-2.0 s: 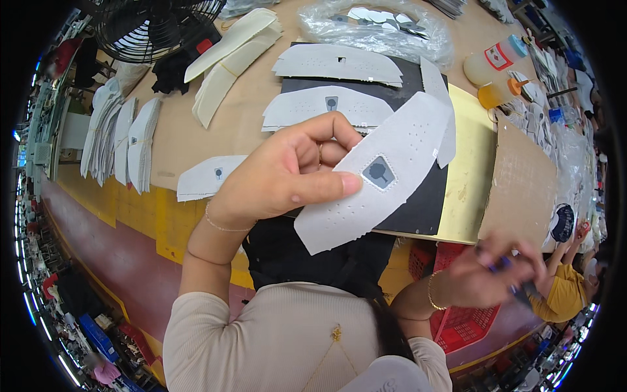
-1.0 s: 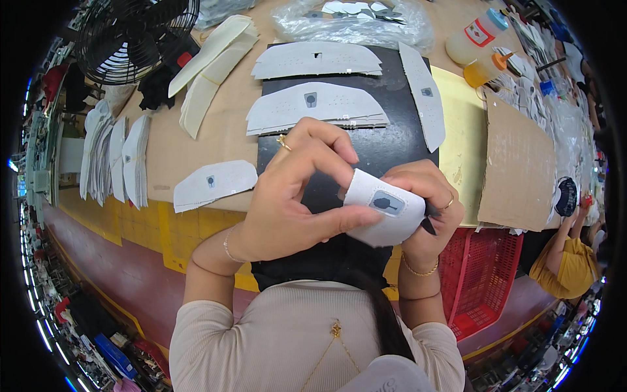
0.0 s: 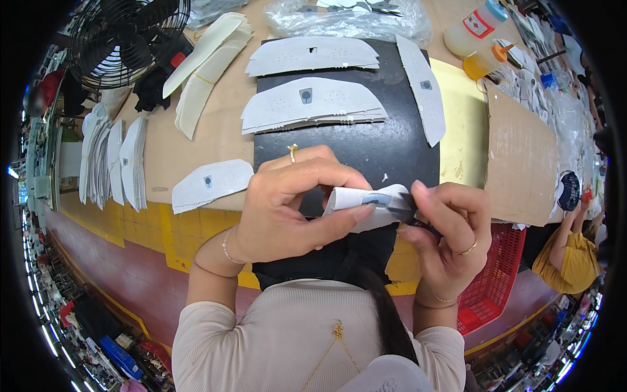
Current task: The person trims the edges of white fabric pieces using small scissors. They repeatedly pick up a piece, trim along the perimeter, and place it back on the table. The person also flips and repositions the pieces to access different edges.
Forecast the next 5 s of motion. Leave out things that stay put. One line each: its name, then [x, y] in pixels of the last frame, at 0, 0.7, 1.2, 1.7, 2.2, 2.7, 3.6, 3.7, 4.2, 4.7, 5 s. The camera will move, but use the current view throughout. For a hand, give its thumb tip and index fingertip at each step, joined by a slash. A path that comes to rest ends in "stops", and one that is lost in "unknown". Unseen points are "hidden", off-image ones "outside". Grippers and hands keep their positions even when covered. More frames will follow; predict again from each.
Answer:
white fabric piece with tree logo: [370, 204] [367, 217] [367, 219] [367, 218] [366, 220] stops
small black thread scissors: [410, 213] [400, 216] [402, 220] [399, 216] [400, 222] stops
left hand: [362, 212]/[366, 187] [354, 231]/[368, 206] [351, 233]/[366, 209] [349, 228]/[366, 206] [346, 234]/[365, 210] [345, 234]/[364, 212] [346, 237]/[366, 215] [346, 237]/[366, 216] [354, 232]/[372, 212] stops
right hand: [390, 229]/[412, 186] [387, 237]/[401, 198] [393, 236]/[406, 202] [392, 232]/[403, 203] [393, 233]/[405, 205] [392, 235]/[400, 208] stops

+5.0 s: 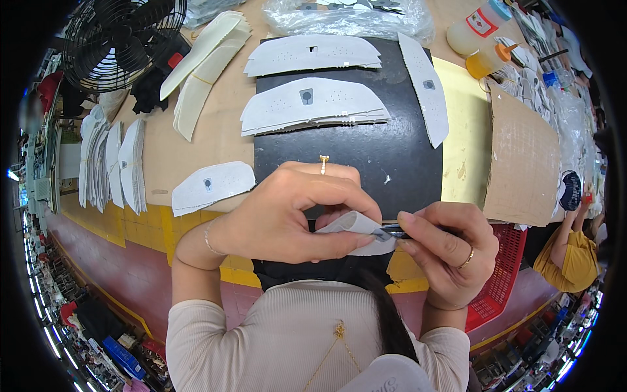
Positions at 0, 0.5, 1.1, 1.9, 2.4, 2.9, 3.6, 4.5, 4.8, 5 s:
white fabric piece with tree logo: [369, 230] [373, 229] [376, 225] [361, 239] [363, 233] [351, 177] stops
small black thread scissors: [402, 231] [454, 208] [425, 206] [428, 215] [419, 210] [395, 209] [397, 223] [377, 219] [377, 210] [395, 216]
left hand: [359, 240]/[372, 220] [363, 242]/[375, 217] [366, 234]/[356, 197] [353, 252]/[358, 234] [356, 239]/[355, 228] [329, 204]/[349, 179] [327, 221]/[343, 195] [340, 213]/[349, 190] [339, 215]/[348, 191] [336, 222]/[350, 195]
right hand: [395, 241]/[399, 215] [413, 233]/[427, 193] [384, 227]/[384, 189] [387, 234]/[397, 211] [382, 227]/[394, 214] [400, 203]/[383, 174] [391, 216]/[371, 199] [381, 204]/[365, 182] [381, 196]/[365, 173] [392, 205]/[373, 179]

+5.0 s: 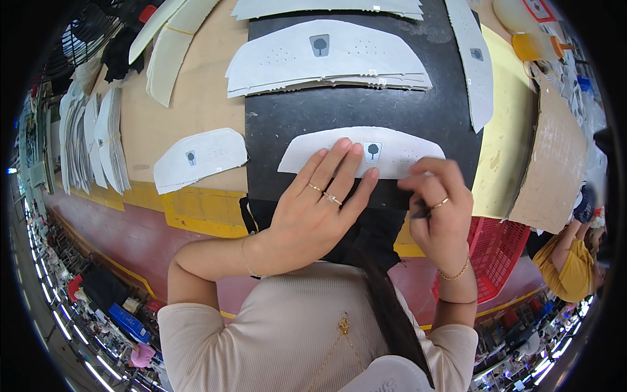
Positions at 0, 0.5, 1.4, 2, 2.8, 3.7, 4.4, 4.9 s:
white fabric piece with tree logo: [370, 152] [362, 160] [509, 115] stops
white fabric piece with tree logo: [195, 159] [195, 159] [201, 154] [212, 174] [374, 195] [382, 192] [384, 210] [408, 178]
small black thread scissors: [419, 208] [408, 174] [521, 201] [457, 195] [498, 217] [504, 226] [519, 239] [474, 227]
left hand: [347, 204]/[367, 174] [328, 203]/[346, 173] [201, 165]/[183, 138] [199, 184]/[193, 166] [346, 194]/[359, 164] [355, 191]/[369, 150] [366, 190]/[363, 145] [376, 221]/[398, 146]
right hand: [416, 191]/[399, 160] [405, 178]/[410, 162] [516, 167]/[522, 152] [436, 167]/[428, 150] [482, 198]/[483, 146] [489, 206]/[491, 158] [516, 218]/[503, 180] [421, 219]/[426, 189]

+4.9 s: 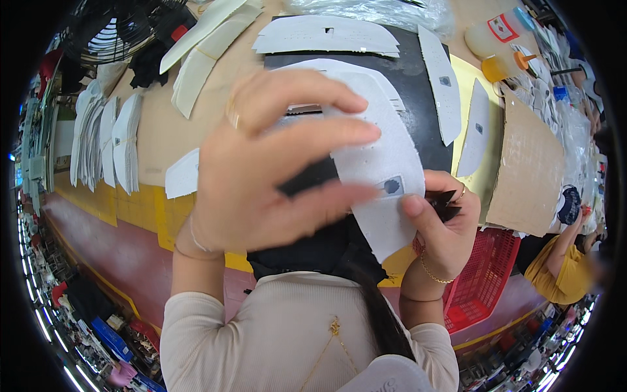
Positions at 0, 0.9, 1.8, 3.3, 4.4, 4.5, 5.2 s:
white fabric piece with tree logo: [384, 176] [392, 169] [387, 188] [373, 216] [376, 227] [376, 227] [376, 222]
small black thread scissors: [441, 205] [437, 208] [433, 211] [403, 215] [413, 232] [413, 234] [414, 228]
left hand: [358, 195]/[366, 133] [384, 226]/[399, 150] [378, 215]/[383, 173] [364, 227]/[376, 212] [361, 233]/[380, 226] [361, 231]/[380, 225] [362, 226]/[383, 220]
right hand: [395, 202]/[398, 180] [401, 202]/[398, 182] [390, 215]/[406, 192] [404, 225]/[411, 212] [404, 242]/[410, 220] [405, 242]/[411, 217] [407, 236]/[413, 213]

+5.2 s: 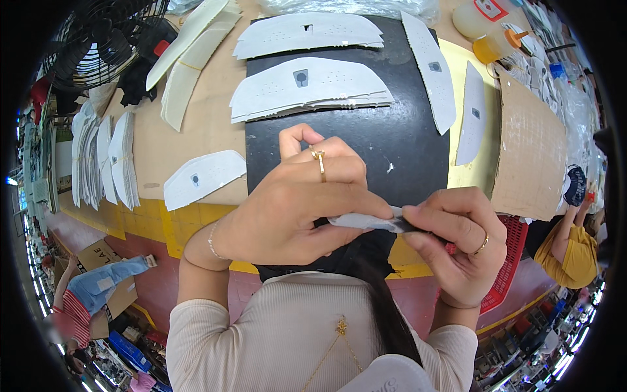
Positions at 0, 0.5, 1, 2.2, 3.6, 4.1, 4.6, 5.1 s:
white fabric piece with tree logo: [369, 221] [366, 221] [366, 221] [369, 222] [369, 185] [380, 183] [361, 199] [359, 191]
small black thread scissors: [409, 226] [396, 229] [396, 228] [399, 228] [438, 210] [435, 199] [435, 203] [429, 190]
left hand: [356, 226]/[376, 219] [357, 227]/[377, 220] [360, 227]/[376, 220] [359, 231]/[380, 222] [374, 199]/[382, 166] [291, 157]/[332, 129] [357, 207]/[341, 165] [354, 189]/[338, 159]
right hand: [403, 234]/[405, 211] [396, 237]/[396, 214] [397, 237]/[397, 214] [398, 238]/[402, 215] [381, 195]/[404, 177] [389, 196]/[402, 190] [387, 204]/[386, 188] [384, 201]/[387, 188]

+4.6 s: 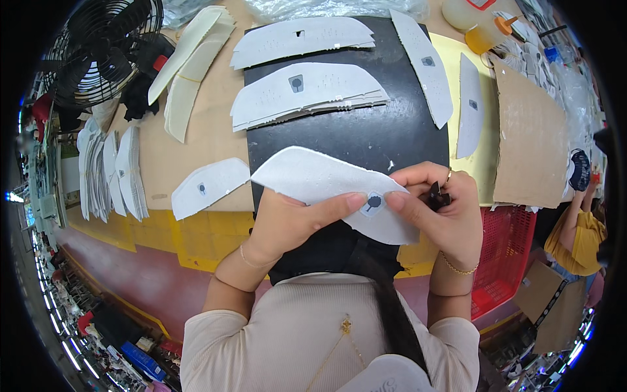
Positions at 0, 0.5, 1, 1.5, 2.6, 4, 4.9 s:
white fabric piece with tree logo: [362, 198] [361, 190] [352, 184] [352, 184] [358, 191] [362, 202] [344, 144]
small black thread scissors: [436, 197] [430, 184] [394, 157] [381, 199] [407, 169] [425, 175] [429, 159]
left hand: [359, 206]/[342, 165] [355, 188]/[338, 160] [333, 188]/[320, 162] [340, 177]/[325, 171] [347, 196]/[341, 184] [349, 211]/[348, 203] [324, 143]/[337, 126]
right hand: [389, 201]/[387, 186] [386, 198]/[389, 185] [381, 162]/[384, 148] [377, 210]/[358, 183] [382, 175]/[380, 168] [386, 180]/[384, 172] [403, 166]/[416, 130]

